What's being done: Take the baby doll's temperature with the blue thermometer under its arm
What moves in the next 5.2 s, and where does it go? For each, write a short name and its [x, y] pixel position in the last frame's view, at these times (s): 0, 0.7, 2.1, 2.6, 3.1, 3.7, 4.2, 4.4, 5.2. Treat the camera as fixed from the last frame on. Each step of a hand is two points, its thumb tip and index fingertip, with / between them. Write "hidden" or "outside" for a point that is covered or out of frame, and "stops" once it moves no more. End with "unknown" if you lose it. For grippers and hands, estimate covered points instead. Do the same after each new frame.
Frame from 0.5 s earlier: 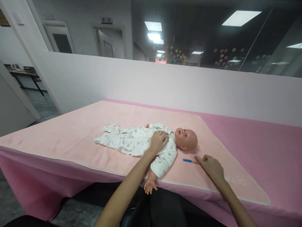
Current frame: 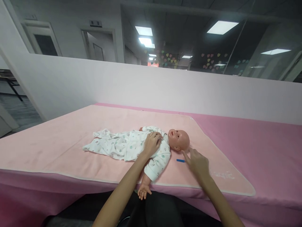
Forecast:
right hand: [184, 151]/[189, 152] [163, 139]/[158, 134] [162, 137]/[160, 135] [164, 138]/[160, 136] [165, 139]/[160, 137] [163, 138]/[159, 136] stops

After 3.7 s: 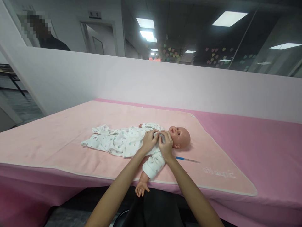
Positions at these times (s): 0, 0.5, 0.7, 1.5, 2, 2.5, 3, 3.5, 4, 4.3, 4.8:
left hand: [158, 133]/[161, 132] [159, 132]/[162, 131] [158, 133]/[162, 132] [158, 133]/[162, 131] [158, 134]/[162, 132] [151, 129]/[154, 129] [150, 136]/[152, 136] [151, 134]/[153, 136] [150, 139]/[153, 138] [144, 137]/[146, 137] [140, 137]/[142, 137]
right hand: [162, 136]/[159, 133] [162, 136]/[158, 133] [162, 136]/[158, 133] [161, 137]/[156, 133] [162, 136]/[158, 134] [164, 136]/[159, 132] [163, 137]/[158, 133] [153, 138]/[152, 137] [153, 137]/[152, 137] [155, 138]/[152, 138] [152, 138]/[148, 137]

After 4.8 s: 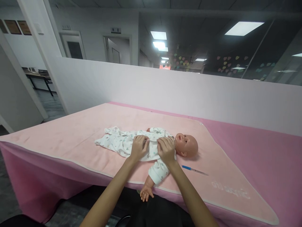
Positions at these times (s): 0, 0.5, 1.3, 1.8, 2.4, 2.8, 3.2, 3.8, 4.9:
glass thermometer with blue end: [194, 170] [194, 170] [194, 170] [194, 170] [195, 169] [191, 152] hidden hidden hidden
left hand: [148, 140]/[150, 141] [146, 138]/[149, 139] [147, 141]/[149, 143] [145, 139]/[145, 138] [167, 134]/[167, 134] [168, 129]/[164, 134] [169, 128]/[165, 133] [158, 132]/[158, 130] [157, 134]/[157, 130]
right hand: [160, 143]/[156, 141] [149, 141]/[146, 140] [149, 141]/[149, 144] [155, 143]/[151, 140] [204, 172]/[200, 171] [200, 157]/[195, 155] [171, 131]/[170, 129] [172, 134]/[169, 136] [190, 135]/[186, 135]

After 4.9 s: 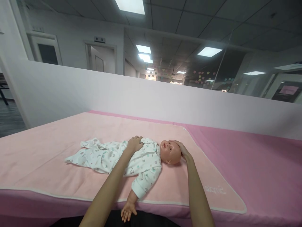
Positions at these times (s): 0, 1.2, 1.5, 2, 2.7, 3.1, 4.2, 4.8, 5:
right hand: [174, 141]/[170, 141] [175, 138]/[171, 141] [176, 138]/[172, 139] [174, 140]/[170, 141] [175, 140]/[171, 141] [179, 138]/[175, 137] [175, 140]/[171, 142] stops

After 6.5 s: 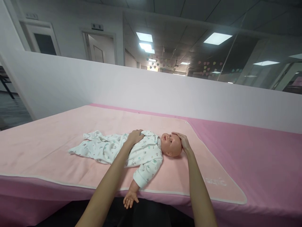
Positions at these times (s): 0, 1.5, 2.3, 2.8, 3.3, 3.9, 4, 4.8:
glass thermometer with blue end: hidden hidden hidden [160, 126] [172, 154] [176, 166] stops
left hand: [143, 135]/[143, 131] [152, 133]/[152, 132] [148, 130]/[150, 130] [155, 138]/[157, 138] stops
right hand: [177, 134]/[173, 133] [174, 132]/[173, 131] [158, 133]/[157, 137] [176, 127]/[173, 129] [185, 155]/[183, 155] [187, 169]/[186, 172] [184, 165]/[183, 166] [156, 141]/[152, 139]

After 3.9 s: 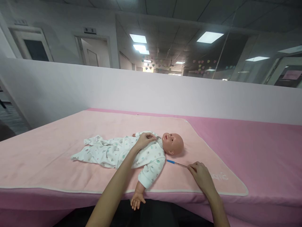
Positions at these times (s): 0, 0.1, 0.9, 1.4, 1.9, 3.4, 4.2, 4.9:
left hand: [157, 138]/[156, 139] [157, 138]/[156, 139] [156, 139]/[157, 139] [156, 142]/[157, 139] [155, 140]/[157, 139] [148, 142]/[150, 141] [147, 145]/[148, 145] [145, 146]/[148, 143]
right hand: [190, 166]/[189, 169] [187, 163]/[185, 164] [158, 141]/[154, 140] [157, 143]/[155, 139] [158, 142]/[155, 140] [151, 143]/[147, 143] [152, 144]/[150, 144] [152, 143]/[148, 143]

